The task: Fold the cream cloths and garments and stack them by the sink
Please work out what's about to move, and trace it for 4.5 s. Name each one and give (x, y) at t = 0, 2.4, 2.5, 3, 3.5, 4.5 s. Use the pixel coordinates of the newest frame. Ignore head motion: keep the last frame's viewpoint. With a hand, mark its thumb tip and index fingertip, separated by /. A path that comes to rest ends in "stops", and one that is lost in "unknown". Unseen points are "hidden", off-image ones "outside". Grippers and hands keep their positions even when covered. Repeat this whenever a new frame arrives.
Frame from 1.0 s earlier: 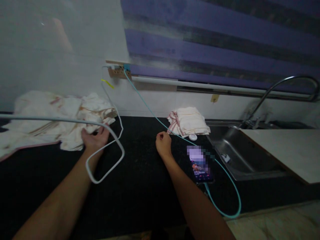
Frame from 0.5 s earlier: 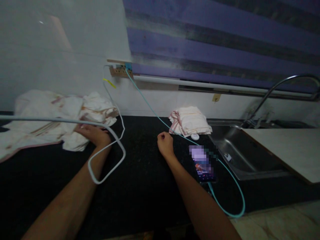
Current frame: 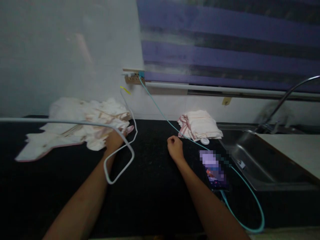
cream garment with pink trim: (113, 128) (140, 139) (139, 139) (146, 144) (159, 140) (162, 141)
left hand: (126, 130)/(122, 133) (115, 130)/(114, 131) (120, 131)/(120, 131) (144, 130)/(146, 125) (153, 135)/(150, 137) (156, 137)/(151, 145)
right hand: (170, 139)/(167, 142) (168, 141)/(166, 143) (164, 144)/(162, 138) (162, 147)/(161, 147) (175, 138)/(171, 139) (177, 133)/(171, 136)

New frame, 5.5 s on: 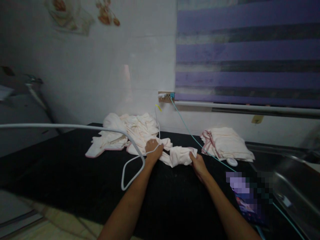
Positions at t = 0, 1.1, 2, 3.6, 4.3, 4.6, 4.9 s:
cream garment with pink trim: (175, 154) (172, 157) (177, 168) (181, 189) stops
right hand: (188, 152)/(185, 152) (189, 151)/(188, 152) (188, 151)/(188, 148) (198, 149)/(194, 147) (197, 148)/(191, 154) (193, 152)/(193, 155) (191, 155)/(190, 150)

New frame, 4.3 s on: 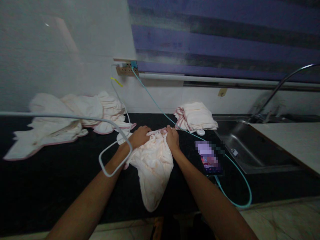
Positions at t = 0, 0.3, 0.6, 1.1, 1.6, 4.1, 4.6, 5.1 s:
cream garment with pink trim: (153, 167) (152, 167) (152, 167) (153, 169) (153, 169) (133, 145) (130, 143) (127, 145)
left hand: (150, 137)/(152, 135) (153, 139)/(154, 139) (155, 134)/(151, 138) (156, 133)/(151, 135) (156, 134)/(153, 135) (156, 155)/(153, 151) unknown
right hand: (167, 125)/(162, 132) (164, 130)/(165, 133) (162, 133)/(161, 129) (156, 133)/(155, 135) (155, 137)/(155, 136) (163, 129)/(163, 131) (150, 142)/(151, 143) (165, 129)/(165, 132)

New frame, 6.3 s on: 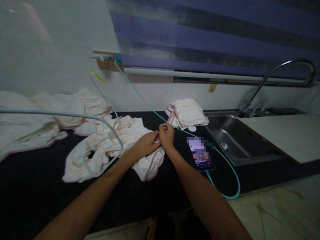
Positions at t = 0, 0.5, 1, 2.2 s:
cream garment with pink trim: (119, 147) (118, 146) (115, 140) (113, 142)
left hand: (161, 141)/(159, 140) (163, 158)/(162, 161) (123, 123)/(121, 126) (155, 135)/(151, 141)
right hand: (162, 126)/(160, 128) (156, 130)/(154, 131) (154, 134)/(152, 135) (162, 124)/(162, 135)

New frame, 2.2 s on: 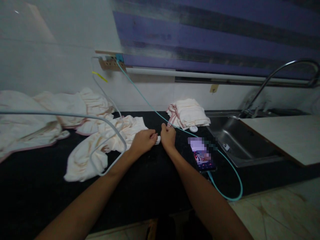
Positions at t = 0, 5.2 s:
cream garment with pink trim: (114, 141) (135, 148)
left hand: (156, 135)/(152, 141) (168, 153)/(171, 142)
right hand: (164, 124)/(163, 135) (155, 133)/(155, 133)

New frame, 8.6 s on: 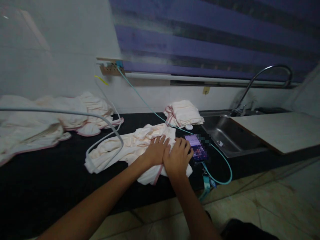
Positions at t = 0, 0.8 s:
right hand: (171, 147)/(174, 140) (162, 133)/(160, 134)

